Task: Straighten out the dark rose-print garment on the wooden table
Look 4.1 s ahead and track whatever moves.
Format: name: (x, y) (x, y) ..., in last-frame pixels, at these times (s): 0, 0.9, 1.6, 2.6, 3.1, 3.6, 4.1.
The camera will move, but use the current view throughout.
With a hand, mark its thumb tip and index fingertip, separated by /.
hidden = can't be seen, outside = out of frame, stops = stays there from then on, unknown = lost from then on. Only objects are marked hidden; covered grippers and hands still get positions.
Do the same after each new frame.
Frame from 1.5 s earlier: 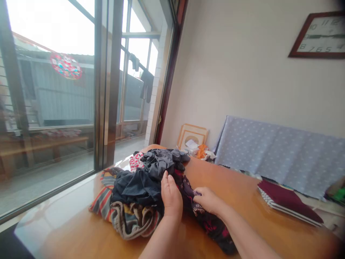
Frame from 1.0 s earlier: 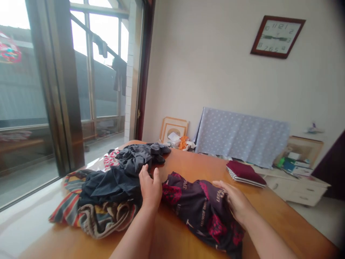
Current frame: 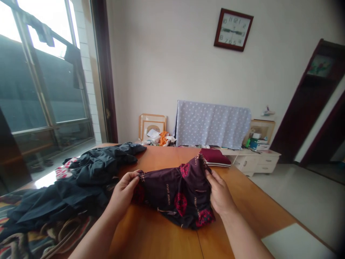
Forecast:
dark rose-print garment: (177, 193) (173, 221) (170, 207) (169, 217) (167, 215) (175, 192) (173, 201)
left hand: (141, 176)/(140, 178) (136, 177)/(135, 181) (130, 174)/(127, 175) (162, 191)/(159, 195) (154, 182)/(157, 179) (122, 175)/(125, 175) unknown
right hand: (208, 172)/(202, 168) (188, 190)/(190, 198) (206, 178)/(201, 176) (183, 196)/(181, 201) (177, 205)/(173, 203) unknown

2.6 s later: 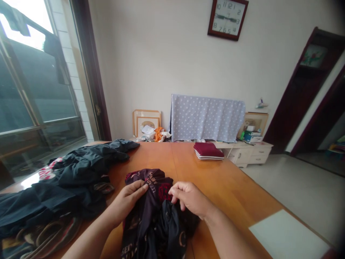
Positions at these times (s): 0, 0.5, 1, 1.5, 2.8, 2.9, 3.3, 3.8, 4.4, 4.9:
dark rose-print garment: (156, 214) (154, 213) (166, 188) (164, 196) (172, 189) (168, 201) (170, 211) (169, 198) (167, 189) (166, 192)
left hand: (150, 188)/(147, 192) (140, 180)/(145, 176) (108, 174)/(111, 173) unknown
right hand: (172, 192)/(170, 196) (165, 201)/(162, 200) unknown

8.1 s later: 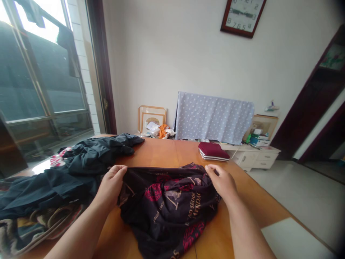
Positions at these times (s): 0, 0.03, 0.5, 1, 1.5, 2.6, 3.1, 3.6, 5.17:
dark rose-print garment: (170, 206) (170, 206) (165, 197) (167, 195) (166, 200) (175, 214) (171, 218) (182, 227) (168, 234)
left hand: (131, 168)/(130, 170) (129, 167)/(128, 169) (100, 166)/(100, 167) (105, 164)/(105, 164) (147, 182)/(144, 169) (159, 194)/(160, 198) (154, 179)/(151, 185) (130, 210)/(124, 214) unknown
right hand: (206, 170)/(208, 168) (204, 171)/(206, 170) (210, 168)/(209, 167) (224, 166)/(225, 167) (193, 185)/(191, 180) (201, 169)/(201, 164) (188, 240)/(189, 222) (252, 205)/(247, 195) (228, 227)/(229, 213)

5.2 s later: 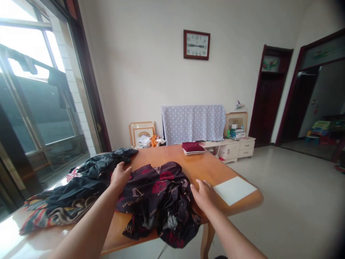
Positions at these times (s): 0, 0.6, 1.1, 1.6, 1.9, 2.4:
right hand: (194, 186)/(197, 180) (193, 187)/(194, 190) (183, 195)/(183, 196) (200, 170)/(203, 168) (207, 175)/(209, 170) (194, 202)/(196, 198)

